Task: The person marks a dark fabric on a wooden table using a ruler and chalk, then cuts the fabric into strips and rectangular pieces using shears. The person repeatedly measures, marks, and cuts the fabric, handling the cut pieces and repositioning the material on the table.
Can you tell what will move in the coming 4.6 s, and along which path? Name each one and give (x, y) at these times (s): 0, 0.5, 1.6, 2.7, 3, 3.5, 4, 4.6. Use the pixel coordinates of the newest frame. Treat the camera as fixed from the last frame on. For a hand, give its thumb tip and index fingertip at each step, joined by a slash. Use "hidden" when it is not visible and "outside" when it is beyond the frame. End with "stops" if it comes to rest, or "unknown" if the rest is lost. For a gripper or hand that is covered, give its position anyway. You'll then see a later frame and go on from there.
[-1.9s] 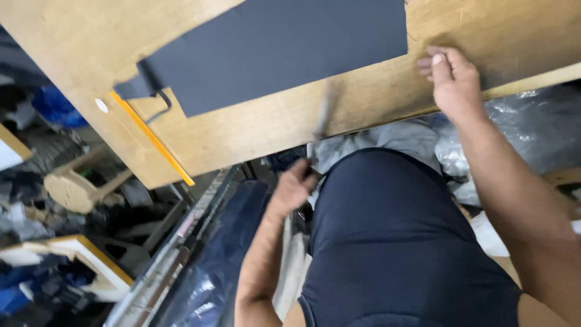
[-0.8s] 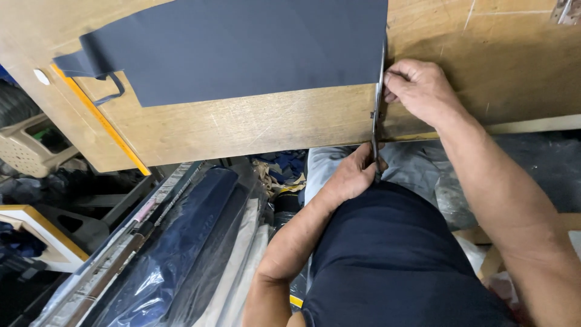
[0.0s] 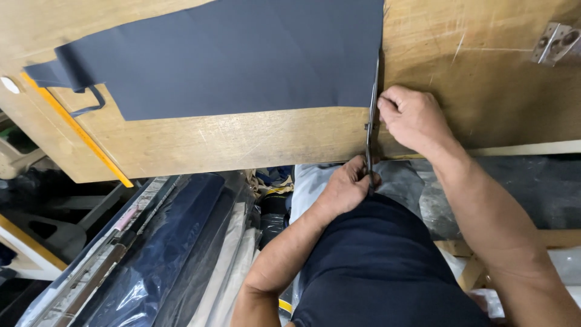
large metal tailor's shears: (369, 127) (372, 111) (374, 59) (329, 151) (326, 146) (322, 144) (321, 143) (320, 121)
long tapered dark fabric panel: (245, 62) (241, 56) (235, 55) (242, 75) (243, 73) (243, 65) stops
left hand: (375, 178)/(378, 174) (379, 162)/(379, 166) (380, 118)/(385, 121) (332, 197)/(341, 178) (332, 191)/(339, 173) (332, 188)/(336, 176) (331, 188)/(335, 177) (336, 167)/(338, 160)
right hand: (379, 100)/(378, 107) (381, 101)/(382, 108) (389, 105)/(387, 107) (381, 114)/(374, 112) (373, 107)/(372, 109) (336, 136)/(341, 109) stops

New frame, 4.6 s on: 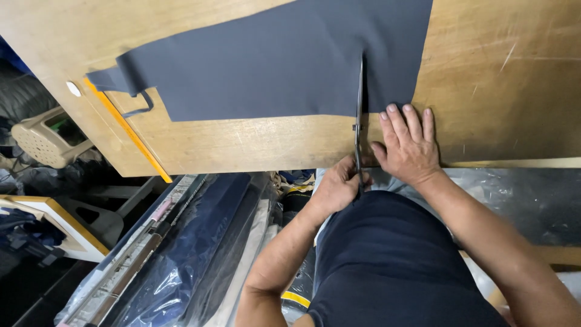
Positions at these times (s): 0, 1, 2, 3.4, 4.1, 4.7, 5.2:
large metal tailor's shears: (358, 127) (360, 79) (268, 88) (333, 127) (336, 119) (338, 109) (305, 121)
long tapered dark fabric panel: (283, 65) (283, 65) (182, 61) (197, 63) stops
small dark fabric rectangle: hidden (396, 44) (432, 68) (410, 81) (413, 81) (413, 79) (411, 67)
left hand: (372, 174)/(374, 166) (374, 130)/(376, 133) (263, 140)/(260, 140) (330, 175)/(332, 165) (334, 168)/(341, 162) (335, 160)/(345, 156) (309, 167)/(310, 172)
right hand: (370, 142)/(380, 112) (368, 145)/(378, 112) (381, 110)/(401, 77) (373, 85)/(394, 46) (372, 85)/(391, 52) (371, 85)/(390, 52) (376, 96)/(368, 65)

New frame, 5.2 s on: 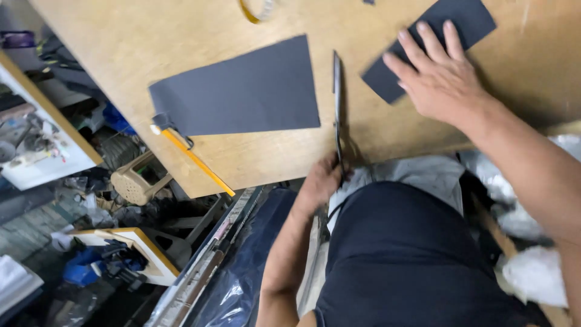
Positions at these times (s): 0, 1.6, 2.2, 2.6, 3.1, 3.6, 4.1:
large metal tailor's shears: (337, 123) (268, 112) (273, 117) stops
small dark fabric rectangle: (428, 47) (415, 31) (415, 43) (383, 71) (388, 67) (385, 63) (383, 58)
yellow and white measuring tape: hidden hidden outside (392, 126) (408, 63) (401, 58) (403, 48)
left hand: (346, 163)/(348, 168) (274, 140)/(270, 140) (393, 109)/(395, 86) (358, 126)/(384, 118) (391, 119)/(389, 106) (378, 117)/(365, 101) (378, 113)/(365, 98)

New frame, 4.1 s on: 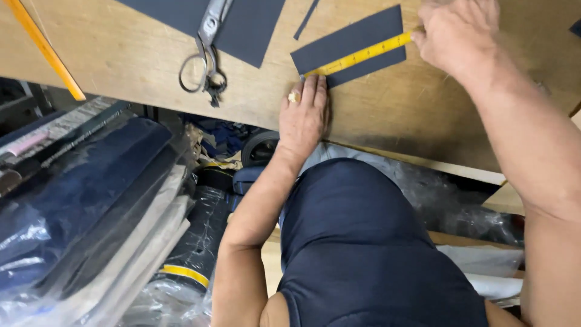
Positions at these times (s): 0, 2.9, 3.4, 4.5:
small dark fabric rectangle: (350, 49) (327, 59) stops
white tailor's chalk: hidden (297, 87) (351, 80) (240, 39)
yellow and white measuring tape: (372, 52) (345, 64) (342, 70) hidden
left hand: (325, 98)/(322, 78) (292, 96)/(288, 86) (357, 87)/(343, 94) (213, 90)/(205, 75)
right hand: (415, 37)/(426, 25) (373, 87)/(372, 78) (368, 90)/(366, 79) (432, 79)/(436, 89)

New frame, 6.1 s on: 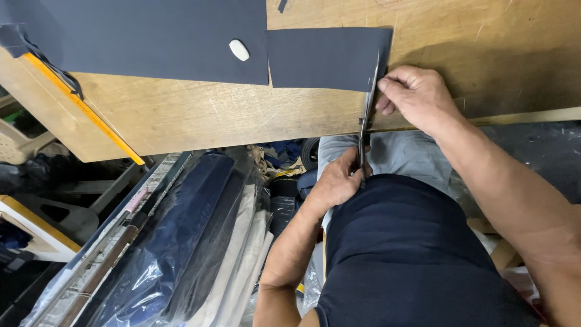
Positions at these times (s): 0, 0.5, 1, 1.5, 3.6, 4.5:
large metal tailor's shears: (365, 121) (364, 123) (369, 105) (279, 126) (252, 112) (268, 95)
small dark fabric rectangle: (328, 59) (328, 57) (323, 58) (323, 58) hidden (311, 76)
left hand: (369, 169)/(368, 162) (370, 172)/(371, 167) (377, 157)/(373, 159) (279, 174)/(278, 169) (233, 153)/(243, 145) (246, 138)/(258, 130)
right hand: (381, 83)/(377, 89) (383, 82)/(378, 89) (385, 83)/(380, 92) (344, 90)/(359, 133) unknown

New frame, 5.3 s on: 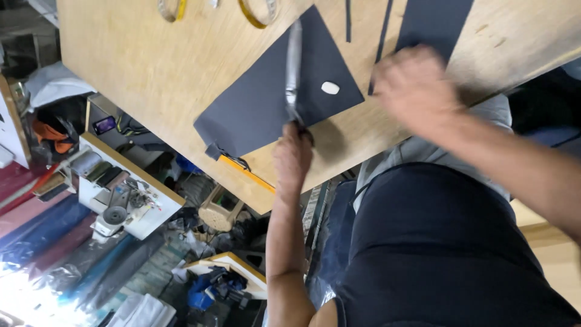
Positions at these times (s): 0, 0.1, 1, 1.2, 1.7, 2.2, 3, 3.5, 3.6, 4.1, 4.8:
large metal tailor's shears: (291, 95) (276, 93) (274, 97) stops
small dark fabric rectangle: (431, 32) (431, 32) (424, 49) (425, 50) (427, 46) (432, 17) (394, 50) outside outside outside outside
white tailor's chalk: (330, 88) (330, 88) (412, 64) (438, 51) (426, 70) (489, 89) (498, 19) outside outside outside outside
left hand: (303, 133)/(298, 133) (293, 132)/(284, 130) (397, 56)/(411, 35) (394, 56)/(411, 34) (394, 53)/(412, 32) (430, 64)/(434, 53) (376, 59)/(377, 43) (413, 68)/(405, 59) (411, 56)/(404, 40) (425, 25)/outside (427, 5)/outside
right hand: (373, 99)/(378, 64) (345, 102)/(343, 78) (422, 59)/(431, 64) (453, 55)/(456, 57) (435, 55)/(446, 64) (496, 79)/(501, 82) (498, 14)/(511, 8) outside outside outside outside

